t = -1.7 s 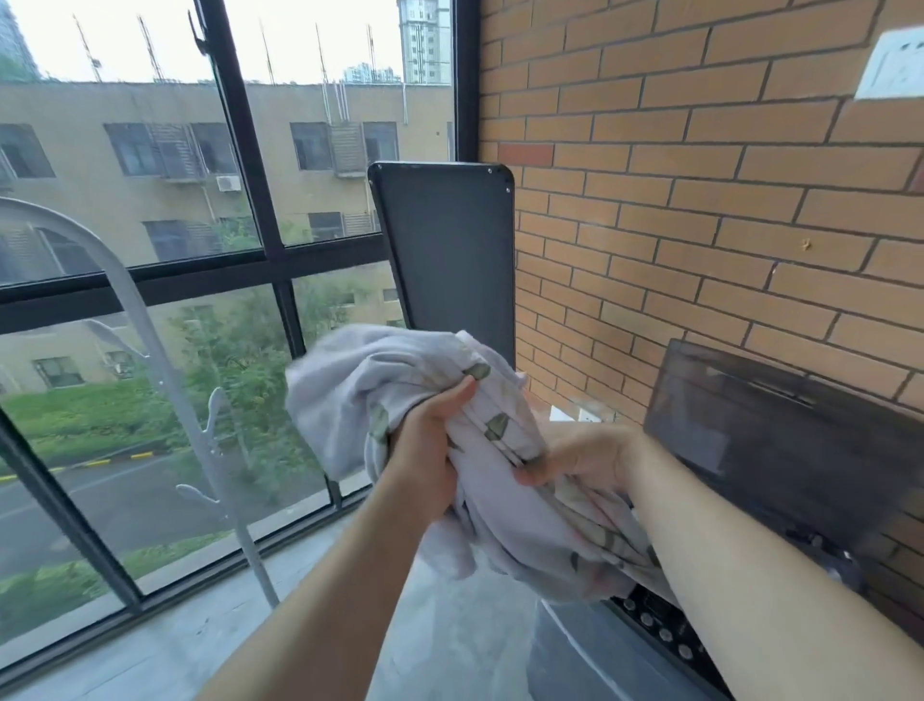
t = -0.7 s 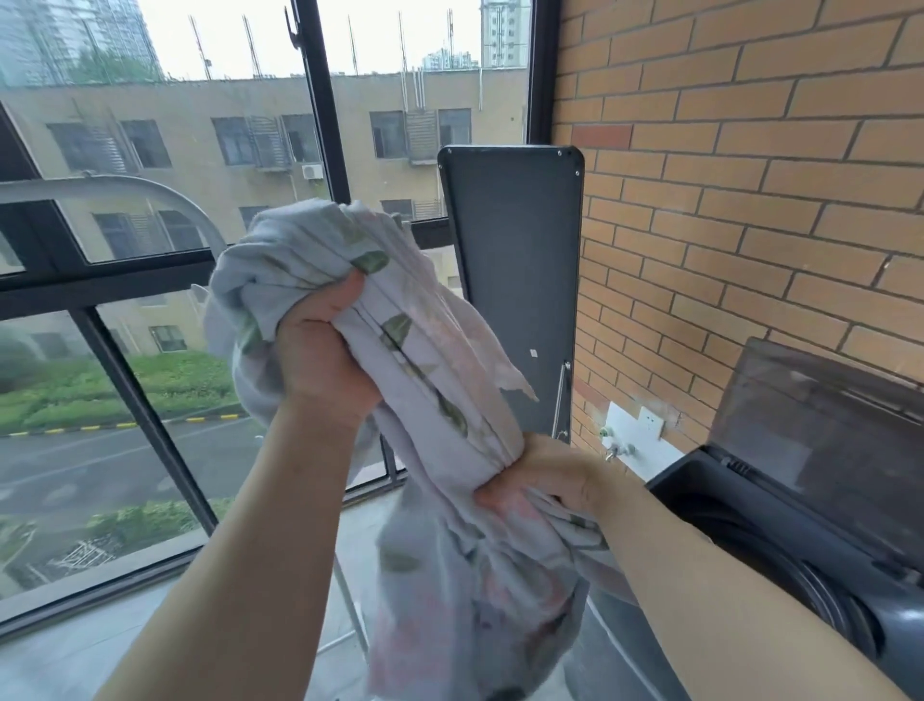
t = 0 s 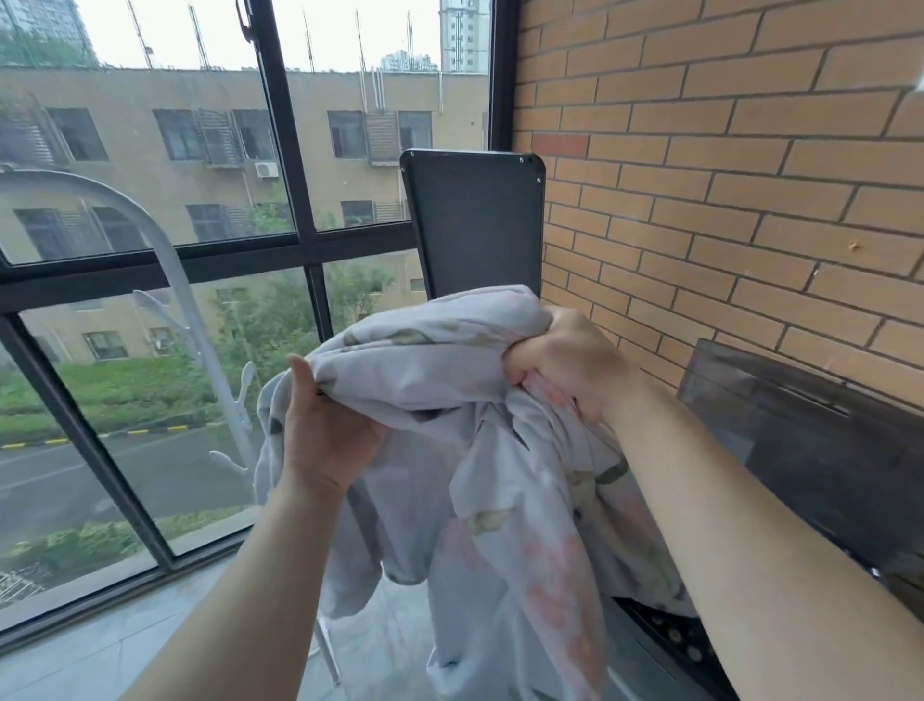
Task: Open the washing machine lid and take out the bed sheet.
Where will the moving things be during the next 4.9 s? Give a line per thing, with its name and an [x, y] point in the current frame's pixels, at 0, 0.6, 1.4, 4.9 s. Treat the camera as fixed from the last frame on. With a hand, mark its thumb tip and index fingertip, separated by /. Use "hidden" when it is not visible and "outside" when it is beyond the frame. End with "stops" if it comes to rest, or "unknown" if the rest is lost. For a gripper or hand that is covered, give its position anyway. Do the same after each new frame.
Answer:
pale floral bed sheet: [476, 463] [489, 523] [466, 456] [461, 493]
left hand: [311, 348]/[392, 343] [502, 432]/[529, 450] [430, 305]/[492, 330] [411, 388]/[433, 409]
right hand: [511, 378]/[504, 355] [412, 358]/[415, 383] [554, 463]/[569, 445] [484, 349]/[466, 349]

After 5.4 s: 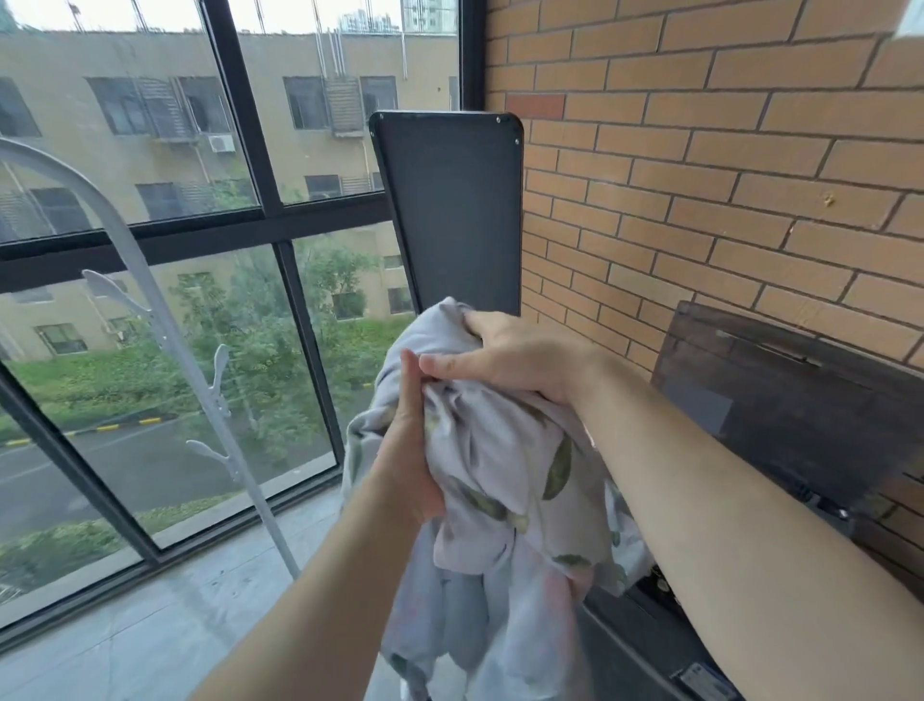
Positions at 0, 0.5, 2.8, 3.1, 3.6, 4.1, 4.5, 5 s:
pale floral bed sheet: [491, 491] [453, 449] [515, 378] [554, 353] [565, 333] [615, 350] [639, 360] [596, 359]
dark translucent washing machine lid: [787, 405] [787, 405] [787, 405] [787, 405] [787, 405] [795, 397] [787, 409] [766, 436]
left hand: [414, 347]/[495, 370] [413, 283]/[469, 295] [552, 300]/[524, 308] [435, 287]/[496, 275] [589, 226]/[591, 230] [642, 275]/[633, 283] [663, 292]/[654, 297] [621, 293]/[606, 291]
right hand: [418, 367]/[436, 327] [479, 544]/[506, 446] [546, 322]/[545, 305] [559, 267]/[552, 233] [588, 361]/[570, 338] [732, 347]/[740, 310] [779, 366]/[787, 321] [729, 390]/[735, 374]

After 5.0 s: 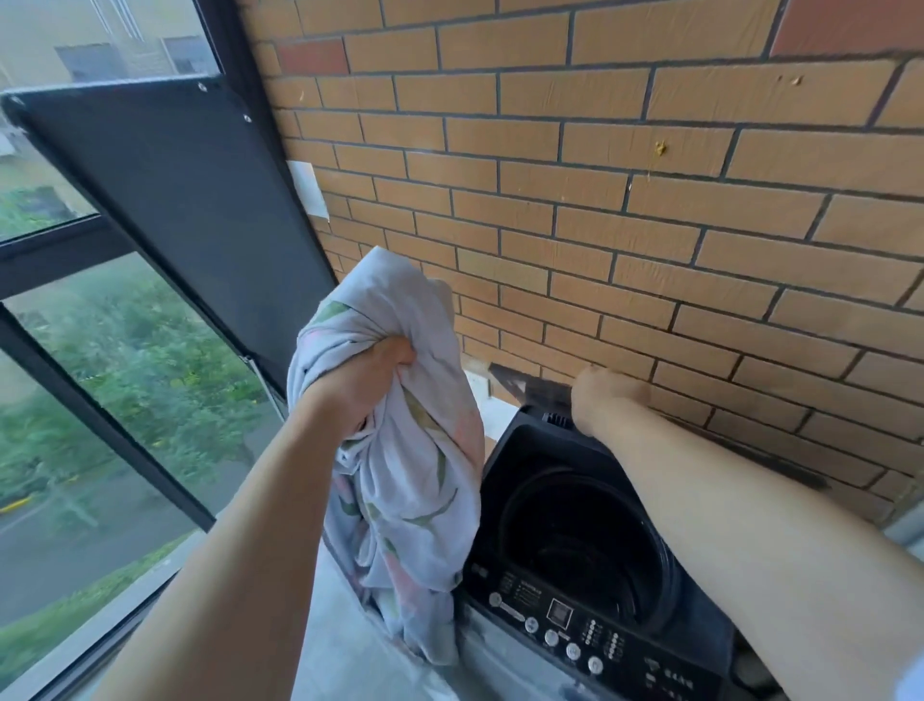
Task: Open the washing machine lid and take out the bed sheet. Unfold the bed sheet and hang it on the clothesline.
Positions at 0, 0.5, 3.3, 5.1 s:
pale floral bed sheet: [404, 455] [302, 579] outside hidden
dark translucent washing machine lid: [650, 422] [610, 493] hidden hidden
left hand: [418, 346]/[402, 341] [317, 470]/[309, 444] unknown
right hand: [598, 410]/[603, 382] [565, 560]/[565, 525] outside unknown

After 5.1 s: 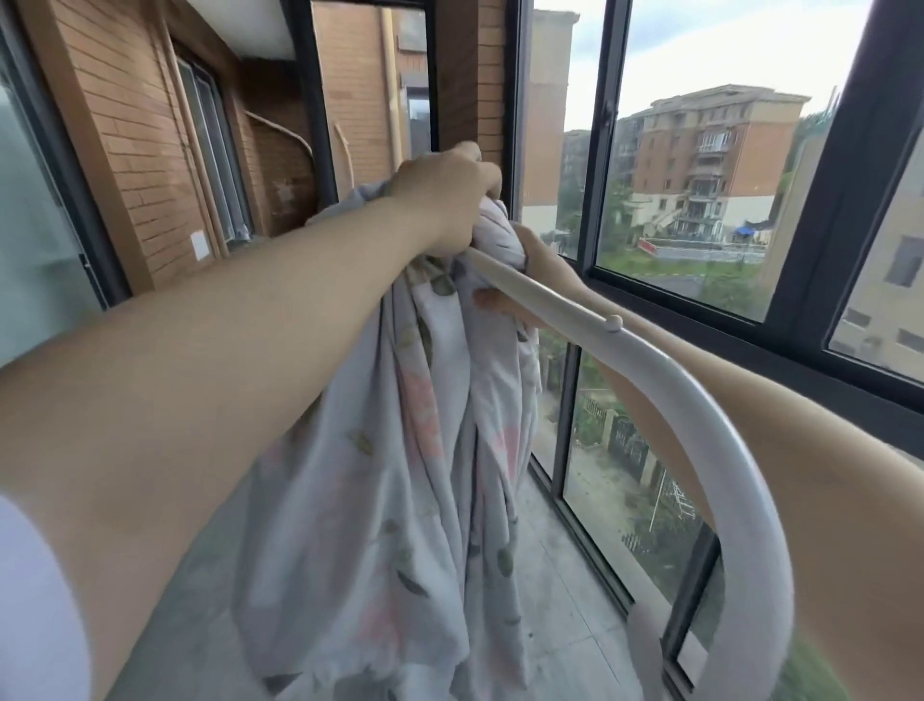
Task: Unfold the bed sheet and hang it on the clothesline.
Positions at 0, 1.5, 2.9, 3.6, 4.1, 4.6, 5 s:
pale floral bed sheet: [411, 441] [409, 421] [454, 476] [500, 513] [566, 617] outside outside
left hand: [461, 219]/[497, 193] [337, 231]/[341, 217] [534, 331]/[518, 265] [525, 248]/[520, 243] [491, 162]/[480, 163] [524, 484]/[499, 461] [511, 449]/[483, 401]
right hand: [467, 303]/[497, 222] [528, 249]/[538, 265] [595, 216]/[597, 213] [643, 388]/[669, 398] [854, 213]/[904, 259] [739, 486]/[864, 552] [722, 429]/[746, 464]

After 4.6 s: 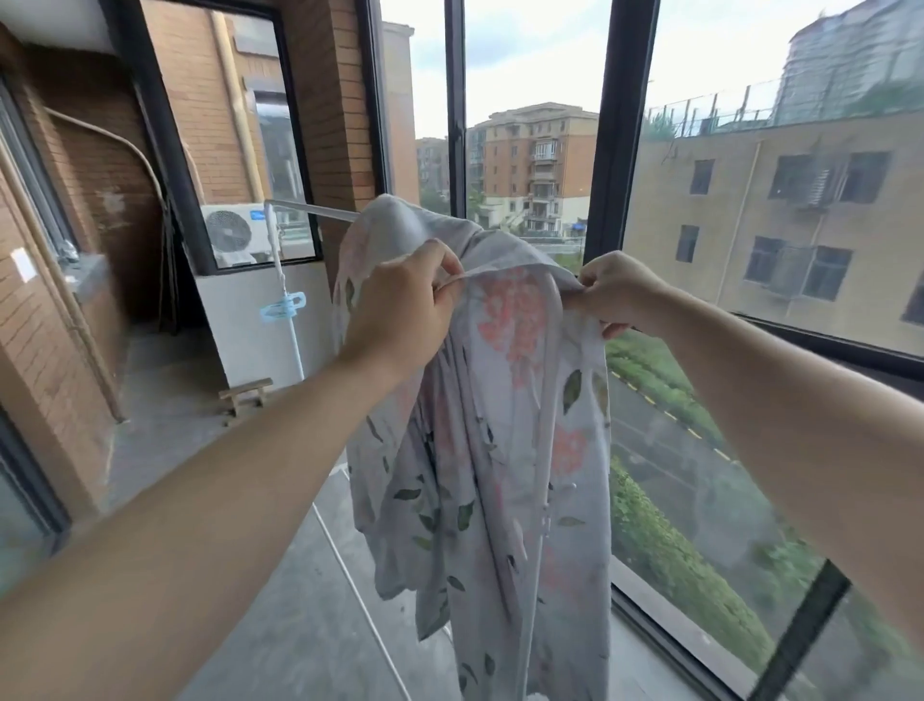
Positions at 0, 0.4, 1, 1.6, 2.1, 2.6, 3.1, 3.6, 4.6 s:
pale floral bed sheet: [484, 434] [468, 426] [470, 414] [470, 414] [448, 407] [416, 413] [415, 345] [400, 336] [371, 331]
left hand: [467, 277]/[457, 272] [457, 280]/[442, 264] [455, 305]/[456, 280] [470, 325]/[459, 319] [413, 302]/[408, 307] [256, 285]/[259, 296] [320, 233]/[331, 242] [365, 219]/[379, 240] [365, 225]/[368, 239]
right hand: [543, 295]/[585, 309] [536, 278]/[548, 294] [505, 258]/[510, 268] [529, 329]/[512, 316] [471, 217]/[473, 222] [362, 252]/[372, 222] [388, 207]/[392, 206] [395, 203]/[391, 214] [403, 197]/[416, 215]

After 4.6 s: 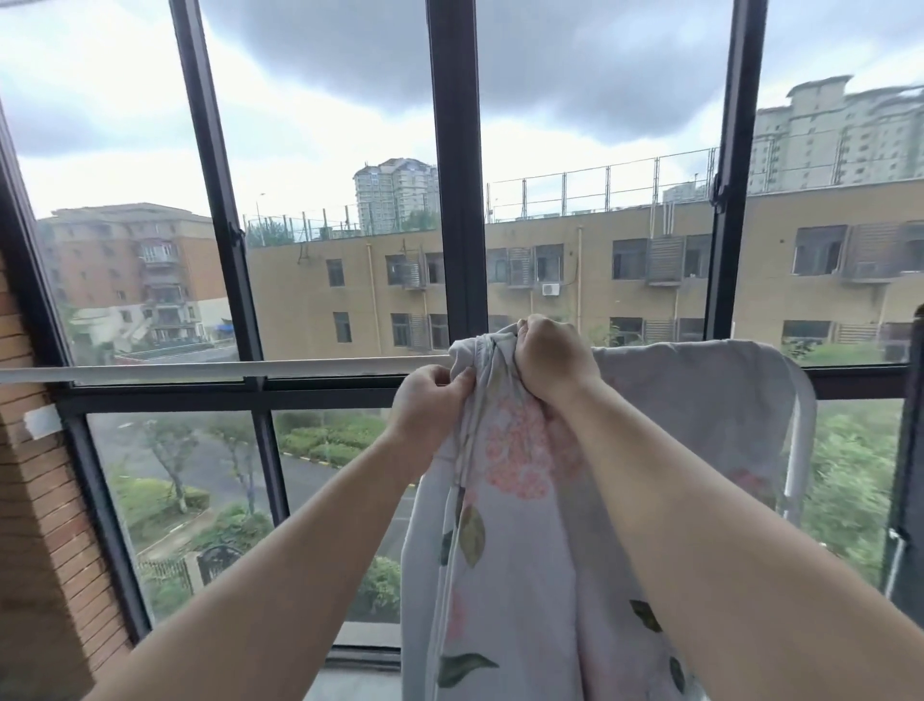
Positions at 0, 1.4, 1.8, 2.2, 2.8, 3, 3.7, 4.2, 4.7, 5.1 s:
pale floral bed sheet: [577, 513] [582, 497] [561, 509] [536, 508] [491, 510] [476, 513] [344, 496] [214, 470] [119, 467] outside
left hand: [476, 368]/[470, 387] [434, 320]/[438, 301] [336, 348]/[357, 326] [329, 373]/[359, 371] [263, 370]/[300, 358] [246, 360]/[266, 357] [118, 377]/[147, 356] [9, 365]/[38, 349] outside outside
right hand: [529, 322]/[524, 341] [538, 327]/[528, 342] [538, 332]/[531, 343] [457, 312]/[459, 302] [394, 336]/[409, 358] [340, 342]/[365, 358] [187, 361]/[205, 376] [156, 357]/[160, 381] [119, 354]/[107, 381] outside

